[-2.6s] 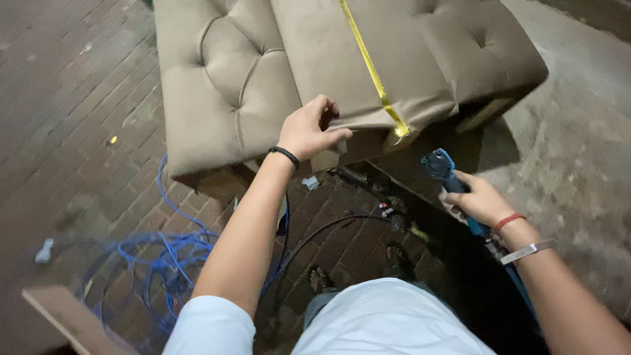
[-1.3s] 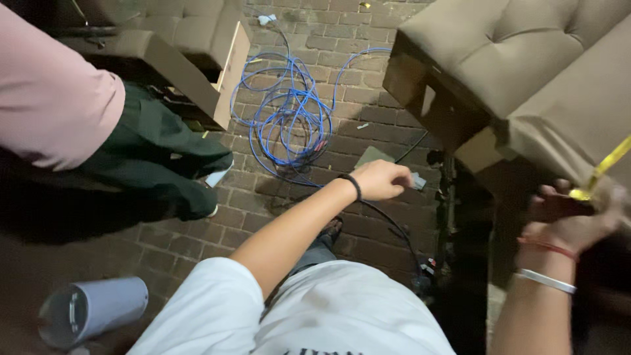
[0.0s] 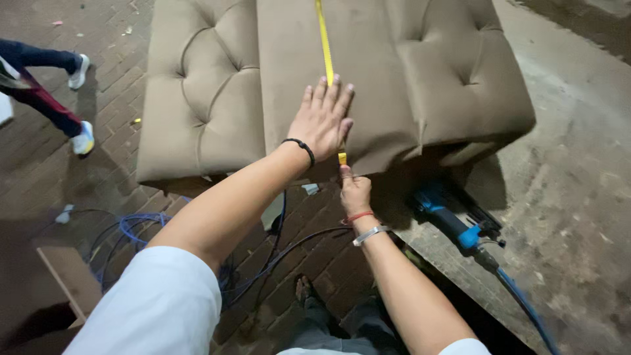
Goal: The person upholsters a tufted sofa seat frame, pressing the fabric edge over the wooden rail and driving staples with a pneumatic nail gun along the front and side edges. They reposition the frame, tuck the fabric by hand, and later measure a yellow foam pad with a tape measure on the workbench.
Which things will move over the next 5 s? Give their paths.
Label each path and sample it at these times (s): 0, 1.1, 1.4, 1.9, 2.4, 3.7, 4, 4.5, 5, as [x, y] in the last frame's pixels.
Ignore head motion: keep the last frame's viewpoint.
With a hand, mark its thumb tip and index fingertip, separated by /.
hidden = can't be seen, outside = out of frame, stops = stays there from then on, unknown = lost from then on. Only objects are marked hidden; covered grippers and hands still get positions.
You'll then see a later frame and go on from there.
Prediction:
blue pneumatic staple gun: [452, 215] [448, 218] [411, 228] [336, 212] [334, 208] [512, 265] [566, 306] outside outside
left hand: [350, 119]/[348, 83] [328, 141]/[345, 111] [329, 144]/[347, 112] [333, 142]/[348, 114] [330, 143]/[348, 116] [441, 260]/[456, 214] [487, 290]/[508, 233] outside/[510, 352] outside
right hand: [340, 151]/[341, 178] [427, 226]/[455, 197] [391, 225]/[398, 228] [352, 197]/[347, 211] [345, 193]/[339, 198] [488, 260]/[472, 227] [526, 290]/[512, 267] outside outside

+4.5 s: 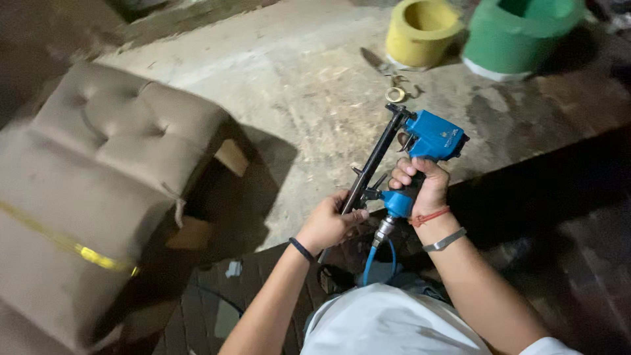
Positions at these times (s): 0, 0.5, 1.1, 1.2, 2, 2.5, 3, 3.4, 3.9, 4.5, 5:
blue pneumatic staple gun: [409, 158] [455, 85] [459, 53] [458, 51] [464, 58] [442, 67] [422, 91] [430, 104] [407, 97] [313, 141] [277, 168]
strip of metal staples: hidden hidden hidden hidden hidden [444, 70] [413, 89] stops
left hand: [370, 214]/[361, 212] [414, 157]/[401, 150] [429, 129]/[415, 130] [429, 130]/[416, 130] [435, 136]/[422, 132] [421, 142]/[407, 142] [411, 161]/[396, 162] [411, 166]/[399, 159] [402, 163]/[390, 164] [289, 201]/[302, 190] [271, 196]/[296, 194]
right hand: [419, 160]/[414, 165] [458, 106]/[453, 113] [489, 36]/[487, 24] [483, 43]/[478, 34] [484, 34]/[478, 37] [431, 81]/[427, 79] [429, 83]/[426, 79] [416, 117]/[406, 108] [397, 96]/[399, 95] [304, 134]/[311, 144] [286, 171]/[287, 170]

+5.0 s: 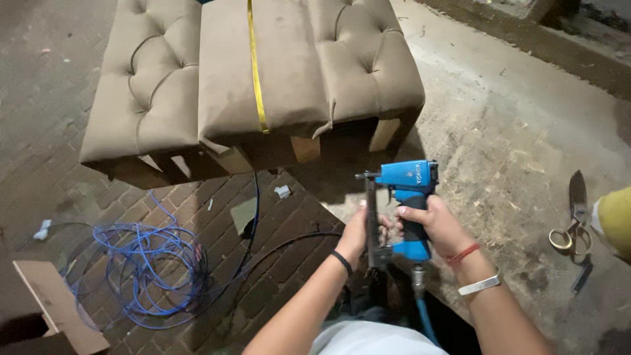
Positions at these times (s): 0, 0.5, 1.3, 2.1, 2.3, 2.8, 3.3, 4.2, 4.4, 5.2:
blue pneumatic staple gun: [402, 207] [415, 194] stops
left hand: [367, 208]/[384, 228] [317, 175]/[320, 171] [310, 162]/[315, 158] [312, 148]/[317, 136] [318, 145]/[320, 132] [320, 137]/[319, 135] [323, 134]/[321, 130] [324, 138]/[323, 135] [326, 137]/[325, 134] [324, 140]/[336, 113]
right hand: [401, 210]/[401, 209] [375, 190]/[380, 163] [343, 158]/[349, 139] [342, 136]/[342, 132] [338, 138]/[339, 136] [341, 141]/[333, 112] [342, 136]/[338, 131] [346, 121]/[344, 108] [342, 117]/[345, 114] [345, 118]/[348, 120]

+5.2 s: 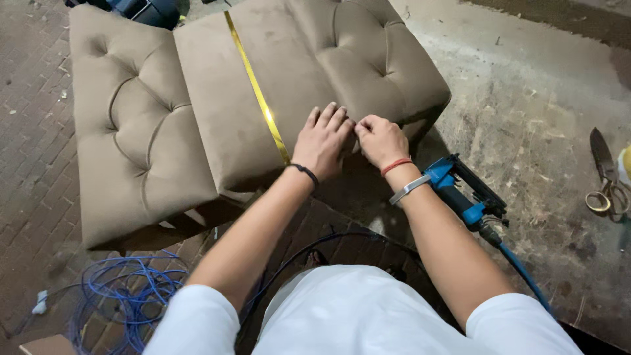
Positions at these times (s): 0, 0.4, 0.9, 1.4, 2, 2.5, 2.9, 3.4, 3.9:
left hand: [342, 154]/[349, 123] [337, 155]/[353, 129] [338, 160]/[354, 138] [341, 160]/[352, 141] [332, 128]/[334, 126] [318, 132]/[325, 125] [318, 128]/[327, 119] [335, 120]/[329, 89] [348, 160]/[350, 115]
right hand: [357, 125]/[359, 125] [359, 136]/[366, 134] [362, 156]/[357, 161] [356, 169]/[354, 171] [354, 164]/[353, 160] [336, 168]/[329, 180] [346, 168]/[348, 163] [341, 160]/[336, 173] [356, 169]/[350, 173]

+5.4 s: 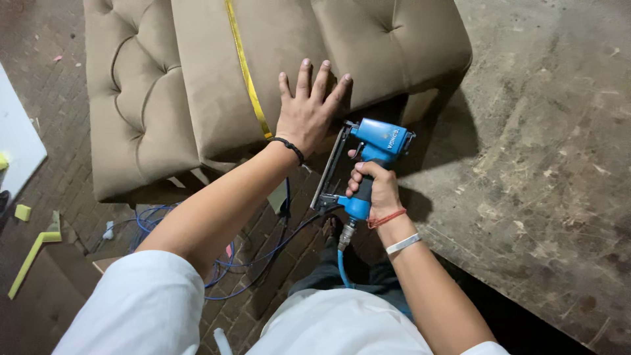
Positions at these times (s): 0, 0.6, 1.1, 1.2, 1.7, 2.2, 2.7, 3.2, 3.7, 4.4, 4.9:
blue pneumatic staple gun: [363, 166] [363, 159] [346, 175] [343, 178] [389, 176] [420, 186] [420, 186] [420, 186] [420, 186] [415, 179] [332, 184]
taupe tufted sofa seat frame with gold trim: [256, 79] [256, 79] [256, 79] [256, 79] [246, 70] [296, 67] [266, 81] stops
left hand: [334, 118]/[347, 76] [327, 129]/[342, 74] [308, 127]/[315, 84] [312, 123]/[321, 82] [229, 141]/[226, 103] [112, 156]/[116, 155] [213, 198]/[189, 165] [297, 156]/[306, 124] [287, 129]/[276, 86] [287, 161]/[277, 101] [282, 148]/[283, 103]
right hand: [360, 163]/[349, 153] [361, 154]/[354, 150] [333, 176]/[336, 165] [333, 178]/[336, 167] [384, 185]/[405, 174] [322, 179]/[327, 164] [311, 143]/[315, 151] [313, 156]/[300, 159] [298, 152]/[295, 167] [396, 184]/[422, 157] [322, 191]/[330, 186]

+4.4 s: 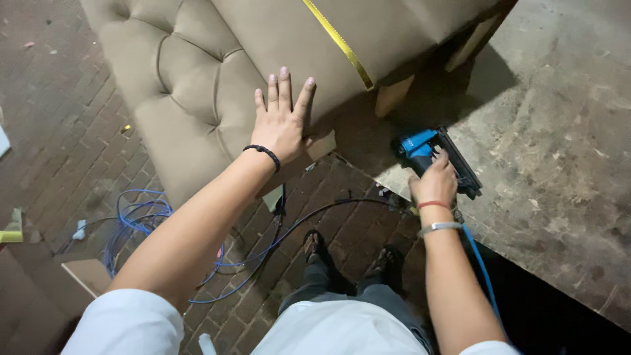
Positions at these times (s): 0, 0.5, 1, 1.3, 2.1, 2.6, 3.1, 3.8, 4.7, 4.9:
blue pneumatic staple gun: [436, 163] [357, 164] [340, 170] [335, 171] [363, 165] [358, 159] [365, 149] [389, 169] [413, 161] [411, 124]
left hand: [311, 142]/[309, 79] [307, 128]/[317, 80] [297, 118]/[316, 79] [299, 143]/[310, 88] [321, 125]/[335, 76] [305, 136]/[331, 76] [316, 97]/[332, 70] [318, 81]/[328, 57] [366, 85]/[361, 37] [358, 64]/[359, 34]
right hand: [413, 170]/[440, 143] [345, 173]/[350, 170] [331, 177]/[337, 167] [324, 181]/[328, 174] [370, 153]/[348, 148] [359, 143]/[342, 144] [361, 150]/[348, 149] [375, 176]/[381, 188] [420, 194]/[416, 148] [404, 155]/[391, 107]

